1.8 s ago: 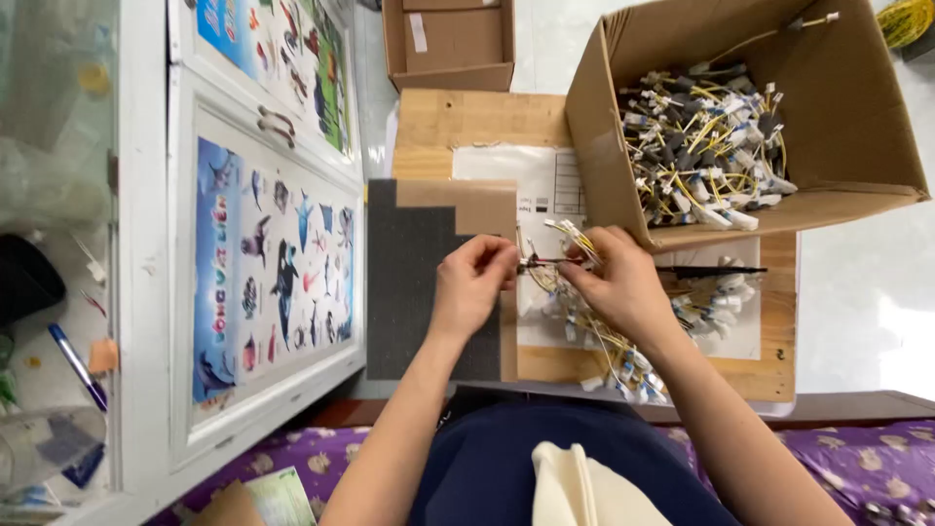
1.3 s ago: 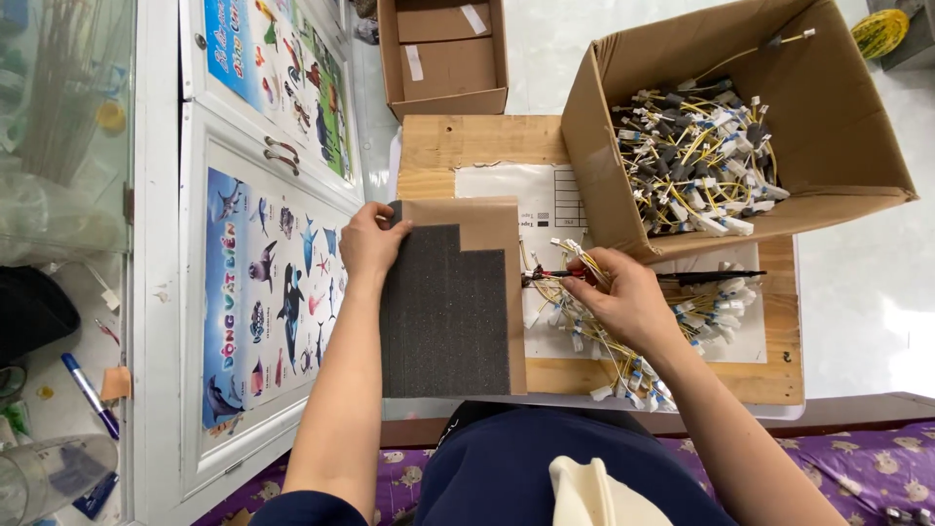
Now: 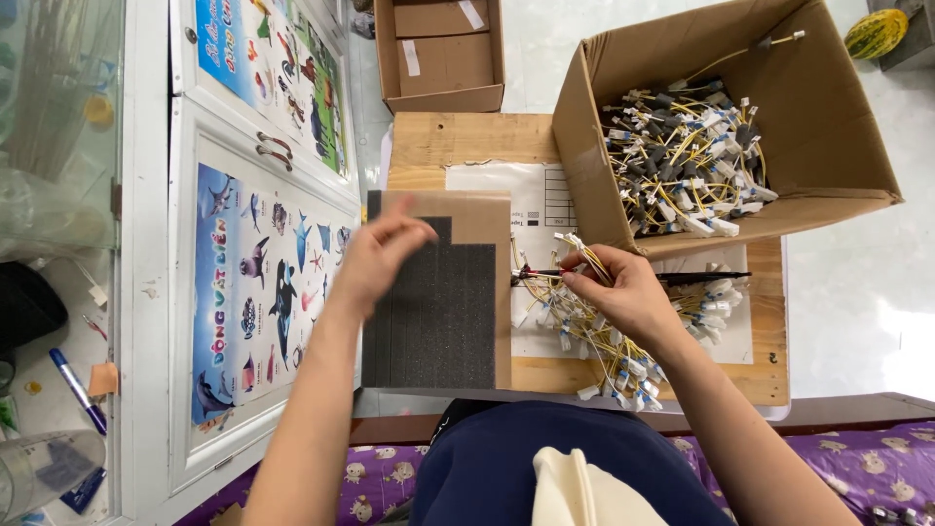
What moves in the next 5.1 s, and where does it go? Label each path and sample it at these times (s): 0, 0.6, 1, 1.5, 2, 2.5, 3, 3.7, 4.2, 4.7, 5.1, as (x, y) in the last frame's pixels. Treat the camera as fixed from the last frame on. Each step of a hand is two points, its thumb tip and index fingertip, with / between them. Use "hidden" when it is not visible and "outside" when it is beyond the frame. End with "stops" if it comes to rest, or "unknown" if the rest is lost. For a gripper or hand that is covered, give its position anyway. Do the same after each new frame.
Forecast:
small bunch of yellow cables: (590, 260) (586, 264) (585, 266) (588, 263) (600, 276) (585, 290) (587, 282) (705, 304) (565, 275) (581, 276) (588, 275)
yellow cable with white connectors: (555, 273) (553, 275) (554, 275) (553, 276) (554, 298) (549, 304) (550, 303) hidden hidden hidden hidden
small grey foam square: (408, 226) (542, 296) (544, 290) (541, 288) (540, 300) (533, 304) (537, 306) hidden hidden hidden hidden
left hand: (422, 237)/(432, 234) (540, 295)/(495, 249) (541, 290)/(495, 249) (507, 292)/(511, 294) (547, 305)/(546, 261) (515, 290)/(524, 247) (547, 322)/(520, 241) (666, 222)/(657, 195) (508, 269)/(505, 266) (481, 278)/(487, 231) (489, 279)/(478, 256)
right hand: (566, 278)/(564, 274) (560, 280)/(562, 276) (561, 279)/(562, 274) (560, 279)/(562, 279) (564, 294)/(564, 295) (556, 306)/(549, 300) (560, 298)/(561, 304) (701, 271)/(658, 261) (543, 277)/(556, 274) (551, 278)/(576, 282) (558, 281)/(574, 276)

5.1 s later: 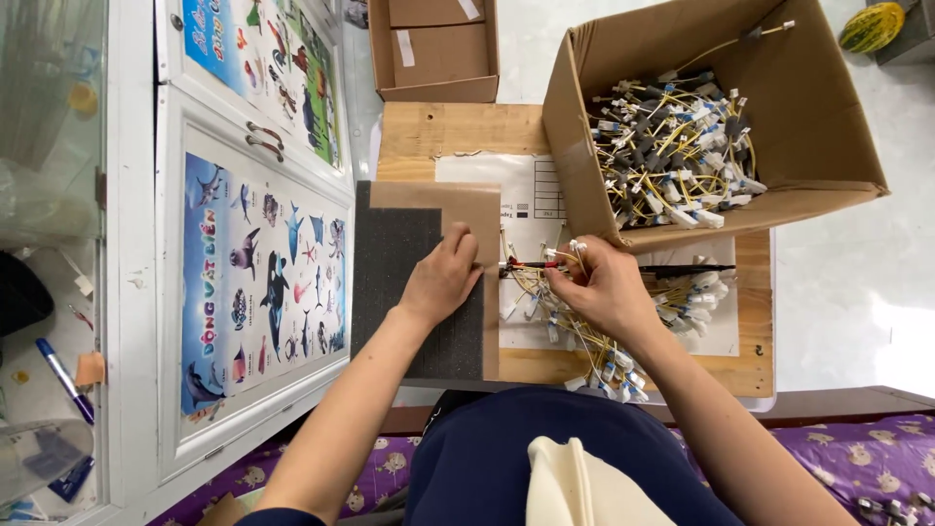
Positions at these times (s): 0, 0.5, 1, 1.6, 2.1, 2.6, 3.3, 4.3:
small bunch of yellow cables: (579, 266) (576, 262) (574, 268) (581, 270) (578, 280) (614, 304) (603, 300) (561, 274)
yellow cable with white connectors: (541, 264) (537, 265) (536, 269) (536, 285) (537, 293) (553, 307) hidden hidden
small grey foam square: (472, 250) (522, 287) (522, 282) (523, 284) (521, 290) (538, 307) hidden hidden
left hand: (480, 270)/(469, 247) (509, 297)/(506, 290) (521, 281)/(518, 277) (460, 250)/(534, 272) (474, 260)/(504, 240) (541, 306)/(544, 272) (574, 263)/(582, 249) (472, 258)/(471, 254)
right hand: (549, 271)/(564, 267) (548, 271)/(546, 265) (547, 274)/(545, 266) (547, 282)/(545, 283) (546, 292)/(546, 294) (593, 257)/(569, 271) (583, 269)/(575, 315) (528, 273)/(541, 264)

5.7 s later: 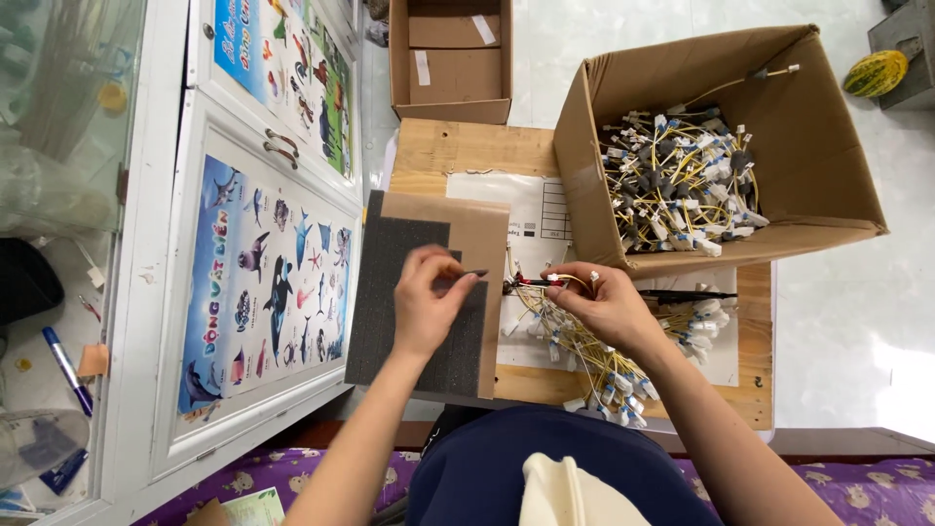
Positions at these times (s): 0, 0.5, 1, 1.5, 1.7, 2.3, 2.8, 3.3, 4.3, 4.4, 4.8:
small bunch of yellow cables: (576, 285) (575, 292) (570, 295) (581, 297) (582, 298) (575, 303) (572, 300) (825, 260) (563, 283) (550, 278) (561, 287)
yellow cable with white connectors: (544, 283) (545, 292) (544, 301) (546, 303) (546, 308) (539, 315) (544, 314) hidden hidden hidden hidden
small grey foam square: (476, 275) (534, 307) (534, 311) (534, 312) (528, 302) (520, 310) (530, 314) hidden hidden hidden hidden
left hand: (475, 284)/(454, 274) (528, 321)/(525, 315) (529, 303)/(522, 307) (469, 307)/(549, 341) (454, 290)/(542, 319) (514, 313)/(513, 268) (536, 330)/(521, 262) (666, 230)/(667, 225) (510, 271)/(512, 267) (501, 268)/(501, 267) (447, 283)/(451, 249)
right hand: (548, 294)/(542, 282) (551, 300)/(545, 286) (552, 309)/(540, 293) (554, 306)/(550, 301) (555, 308)/(550, 303) (543, 318)/(541, 317) (555, 306)/(554, 315) (885, 201)/(849, 167) (546, 285)/(537, 271) (533, 285)/(526, 274) (537, 287)/(538, 274)

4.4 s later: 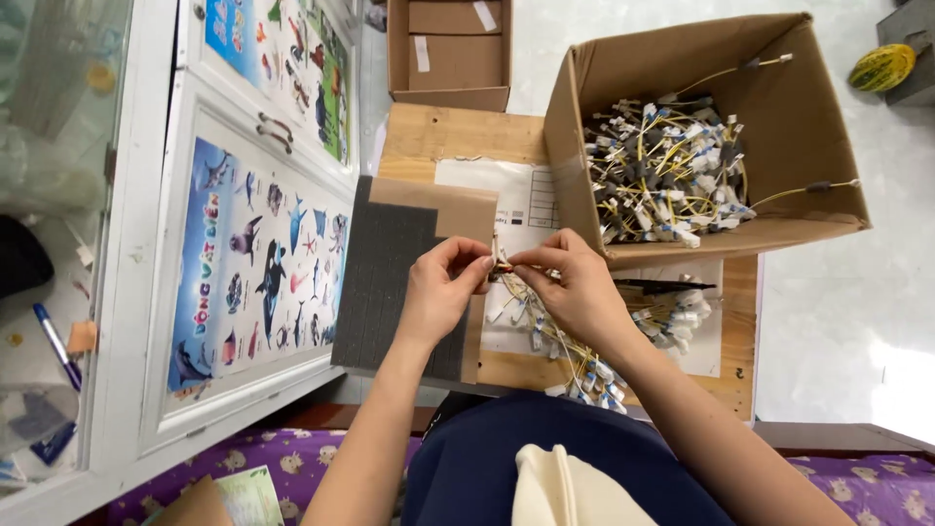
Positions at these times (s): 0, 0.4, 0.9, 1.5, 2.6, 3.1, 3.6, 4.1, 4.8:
small bunch of yellow cables: (536, 269) (548, 278) (551, 280) (551, 281) (563, 299) (570, 300) (799, 248) (538, 267) (541, 260)
yellow cable with white connectors: (510, 264) (521, 271) (525, 272) (525, 274) (532, 292) (539, 296) hidden hidden hidden
small grey foam square: hidden (437, 254) (431, 226) (514, 286) (518, 293) (526, 298) hidden hidden hidden
left hand: (488, 258)/(489, 258) (438, 273)/(443, 240) (448, 272)/(425, 233) (506, 294)/(503, 288) (524, 301)/(525, 266) (527, 316)/(521, 241) (631, 181)/(633, 134) (494, 251)/(488, 264) (373, 183)/(361, 173)
right hand: (519, 275)/(513, 265) (524, 278)/(526, 265) (526, 283)/(526, 270) (533, 281)/(530, 268) (543, 292)/(544, 294) (546, 291)/(547, 300) (763, 219)/(758, 203) (529, 275)/(523, 255) (528, 262)/(523, 249)

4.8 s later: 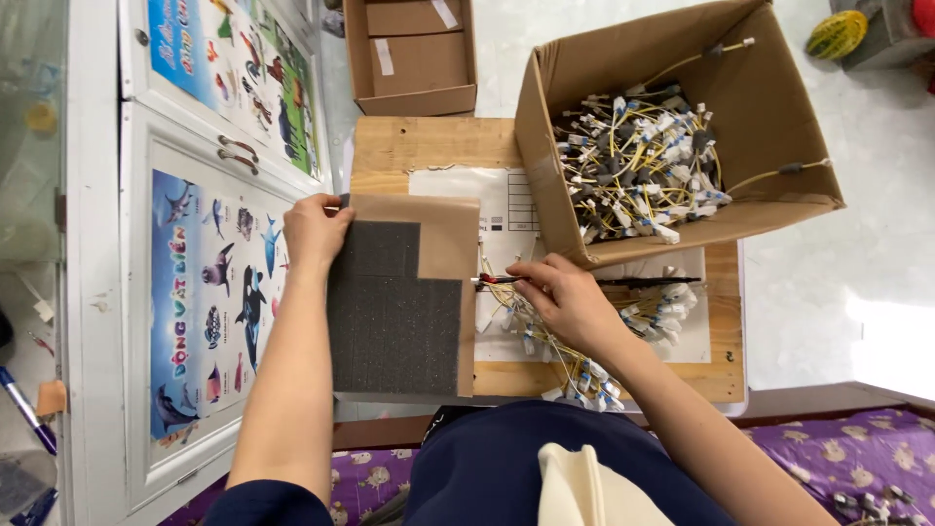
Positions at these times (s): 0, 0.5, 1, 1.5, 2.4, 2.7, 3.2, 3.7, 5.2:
small bunch of yellow cables: (533, 282) (531, 283) (533, 286) (535, 288) (531, 313) (533, 312) (538, 319) (659, 206) hidden
large bunch of yellow cables: hidden hidden hidden hidden hidden hidden hidden (601, 323) (604, 286)
small grey foam square: (345, 202) (305, 202) (426, 287) (509, 305) (500, 313) (504, 322) (515, 331) hidden hidden
left hand: (352, 211)/(338, 201) (310, 211)/(301, 191) (423, 291)/(433, 280) (506, 305)/(464, 263) (416, 282)/(509, 284) (512, 325)/(510, 280) (510, 335)/(486, 251) (504, 325)/(505, 317) (545, 311)/(536, 310)
right hand: (520, 286)/(514, 271) (518, 292)/(516, 270) (524, 292)/(520, 274) (529, 294)/(523, 276) (532, 318)/(527, 304) (531, 315)/(531, 307) (536, 318)/(539, 320) (640, 217)/(651, 173) (595, 295)/(607, 270)

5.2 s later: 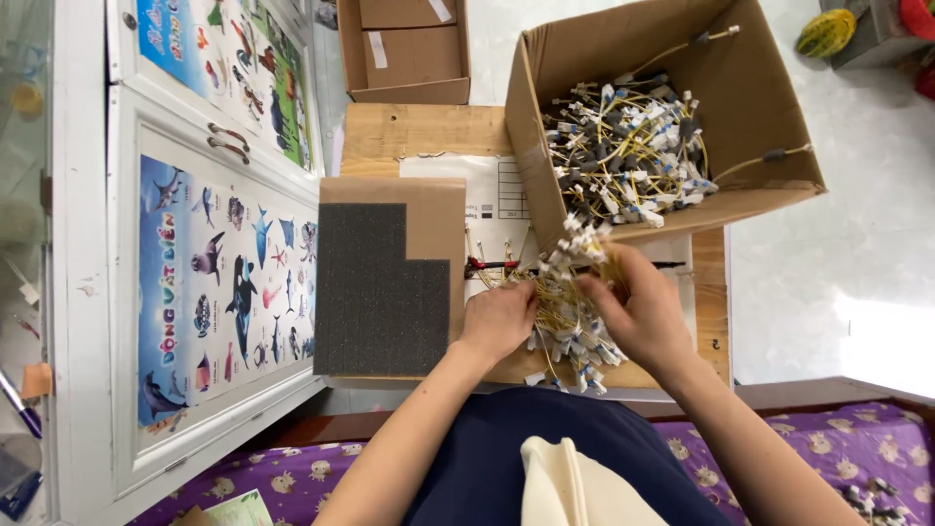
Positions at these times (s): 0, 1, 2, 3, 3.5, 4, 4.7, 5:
large bunch of yellow cables: (596, 270) (738, 260) (722, 268) (558, 277) (561, 281) (563, 281) (553, 277) (554, 279)
small grey foam square: (394, 216) (394, 216) (394, 216) (394, 216) (393, 221) (391, 225) (491, 294) (496, 290)
left hand: (537, 299)/(528, 298) (534, 313)/(535, 290) (558, 321)/(546, 290) (466, 271)/(466, 266) (397, 236)/(400, 199) (403, 242)/(389, 220) (485, 304)/(480, 298) (491, 298)/(489, 294)
right hand: (587, 280)/(599, 256) (808, 216)/(771, 220) (737, 232)/(726, 241) (522, 292)/(514, 288) (520, 289)/(522, 276) stops

